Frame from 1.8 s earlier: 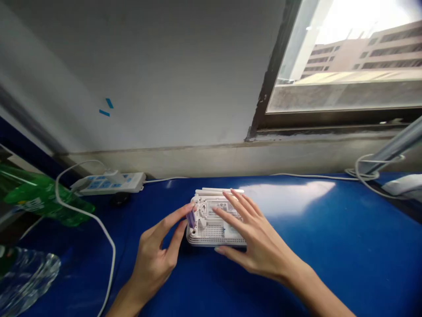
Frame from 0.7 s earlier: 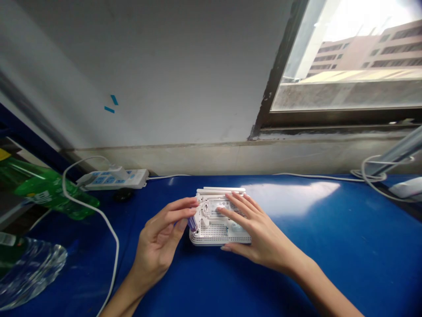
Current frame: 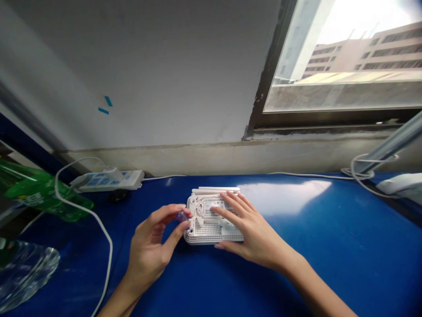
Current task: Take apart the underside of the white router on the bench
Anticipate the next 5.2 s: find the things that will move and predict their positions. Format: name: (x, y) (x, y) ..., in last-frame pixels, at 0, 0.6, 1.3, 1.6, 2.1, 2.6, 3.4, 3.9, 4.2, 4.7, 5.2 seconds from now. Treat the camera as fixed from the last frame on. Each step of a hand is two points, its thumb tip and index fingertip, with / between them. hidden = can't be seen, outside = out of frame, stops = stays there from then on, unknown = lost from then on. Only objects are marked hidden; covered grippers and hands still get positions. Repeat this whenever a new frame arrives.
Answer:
small purple-handled screwdriver: (183, 217) (187, 224) (188, 225) (189, 225) (185, 224) (188, 224) (179, 213) (184, 216) (180, 213) (184, 216) (186, 214)
left hand: (184, 224)/(182, 207) (183, 226)/(194, 215) (185, 226)/(193, 220) (184, 230)/(197, 216) (185, 225)/(187, 217) (188, 228)/(192, 217) (182, 223)/(171, 198) (186, 226)/(183, 203) (184, 223)/(177, 201) (188, 226)/(181, 204) (186, 224)/(182, 204)

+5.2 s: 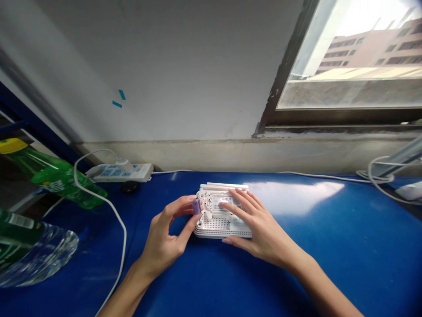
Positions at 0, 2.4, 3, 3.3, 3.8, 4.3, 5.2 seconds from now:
small purple-handled screwdriver: (196, 208) (197, 212) (197, 215) (196, 217) (196, 217) (199, 215) (201, 215)
left hand: (196, 218)/(194, 197) (196, 219)/(200, 203) (193, 219)/(199, 208) (200, 218)/(204, 210) (199, 217)/(201, 211) (199, 218)/(205, 207) (196, 214)/(205, 206)

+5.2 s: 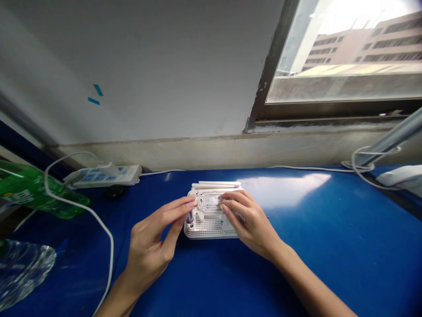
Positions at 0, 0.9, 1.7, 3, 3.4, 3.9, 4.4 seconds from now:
small purple-handled screwdriver: (191, 217) (186, 215) (183, 210) (193, 214) (190, 216) (187, 218) hidden
left hand: (185, 217)/(194, 208) (189, 219)/(193, 204) (185, 222)/(182, 193) (186, 249)/(183, 192) (195, 245)/(189, 185) (192, 251)/(193, 194) (199, 247)/(193, 200)
right hand: (226, 209)/(219, 210) (226, 209)/(218, 208) (227, 209)/(218, 209) (188, 215)/(194, 217) (183, 218)/(174, 220) (193, 217)/(172, 218) (193, 225)/(158, 214)

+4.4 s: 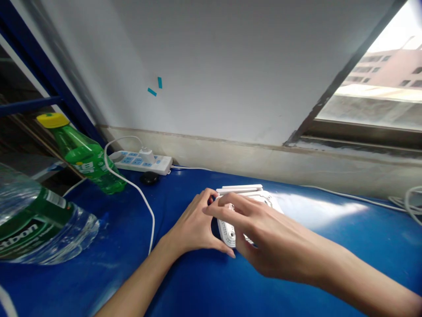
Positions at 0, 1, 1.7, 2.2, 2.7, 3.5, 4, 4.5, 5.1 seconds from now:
small purple-handled screwdriver: hidden hidden hidden hidden hidden hidden (237, 228) (241, 225) (256, 220)
left hand: (233, 251)/(228, 203) (213, 220)/(221, 197) (210, 208)/(222, 198) (211, 211)/(224, 199) (212, 213)/(223, 201) stops
right hand: (239, 229)/(207, 211) (238, 219)/(223, 216) (231, 226)/(222, 222) (231, 220)/(224, 221) (241, 222)/(211, 203) (237, 225)/(216, 210) (238, 230)/(210, 203) (237, 232)/(218, 208) (250, 221)/(236, 197)

